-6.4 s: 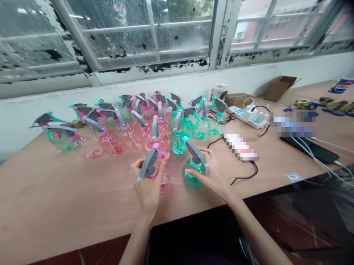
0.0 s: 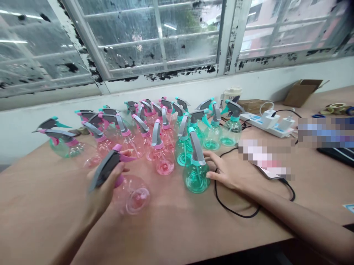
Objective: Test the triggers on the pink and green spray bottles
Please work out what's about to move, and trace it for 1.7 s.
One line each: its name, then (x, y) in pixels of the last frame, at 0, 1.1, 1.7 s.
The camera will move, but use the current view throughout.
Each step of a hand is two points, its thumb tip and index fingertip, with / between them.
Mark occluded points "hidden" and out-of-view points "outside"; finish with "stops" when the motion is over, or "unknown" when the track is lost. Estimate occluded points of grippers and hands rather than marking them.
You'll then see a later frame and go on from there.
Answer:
pink spray bottle: (127, 188) (134, 161) (134, 161)
green spray bottle: (196, 171) (195, 184) (192, 196)
left hand: (126, 161)/(127, 158) (129, 181)/(110, 178) (205, 178)/(199, 158)
right hand: (205, 175)/(198, 155) (197, 214)/(191, 169) (194, 241)/(180, 184)

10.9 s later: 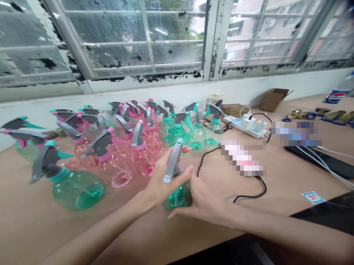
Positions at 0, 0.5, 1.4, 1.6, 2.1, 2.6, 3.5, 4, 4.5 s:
green spray bottle: (177, 190) (170, 182) (164, 177) (164, 177) (165, 175) (166, 173) (165, 175) stops
left hand: (191, 169)/(189, 149) (179, 165)/(185, 154) (177, 165)/(178, 166) (176, 164)/(180, 159) (176, 163)/(181, 154) (175, 160)/(179, 148) (174, 161)/(173, 161) (174, 160)/(176, 146) (172, 159)/(172, 161)
right hand: (170, 219)/(173, 171) (184, 159)/(182, 161) (191, 153)/(190, 162) (191, 152)/(191, 162) (188, 153)/(191, 162) stops

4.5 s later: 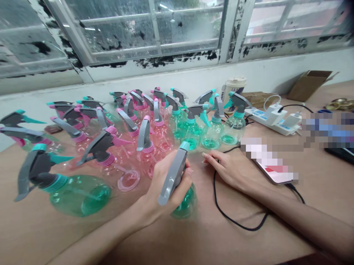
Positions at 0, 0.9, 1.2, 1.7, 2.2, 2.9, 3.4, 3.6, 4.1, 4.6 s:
pink spray bottle: (118, 167) (118, 167) (118, 167) (118, 167) (118, 163) (112, 160) stops
green spray bottle: (74, 190) (74, 190) (76, 193) (83, 178) (83, 172) stops
green spray bottle: (182, 193) (183, 170) (179, 154) (173, 149) stops
pink spray bottle: (150, 156) (150, 156) (150, 156) (151, 162) (149, 157) (137, 152) stops
left hand: (189, 169)/(189, 170) (152, 220)/(156, 197) (98, 224)/(100, 226) (114, 212)/(111, 218) (124, 196)/(129, 184) (162, 211)/(164, 214) (172, 188)/(170, 196) (170, 190)/(171, 197) (168, 196)/(173, 198) (167, 196)/(173, 198)
right hand: (204, 156)/(206, 165) (180, 183)/(188, 152) (176, 164)/(188, 136) (158, 198)/(161, 190) (149, 187)/(151, 178) (177, 198)/(180, 193) (185, 91)/(187, 95) (161, 91)/(163, 91) (146, 95)/(148, 91) (150, 99)/(150, 96)

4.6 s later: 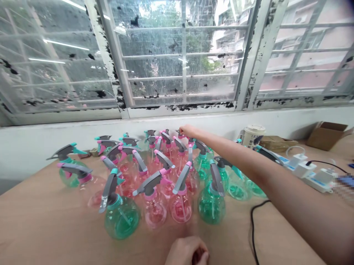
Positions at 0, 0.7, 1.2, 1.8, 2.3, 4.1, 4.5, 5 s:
pink spray bottle: hidden (195, 90) hidden outside outside outside outside outside
pink spray bottle: hidden (224, 109) hidden outside hidden outside stops
left hand: (201, 258)/(207, 262) (202, 239)/(203, 247) outside/(198, 218) (199, 250)/(194, 233) (192, 249)/(190, 248) outside outside/(219, 242) (210, 258)/(209, 258)
right hand: (179, 137)/(179, 133) (219, 60)/(214, 65) outside outside/(223, 243) unknown

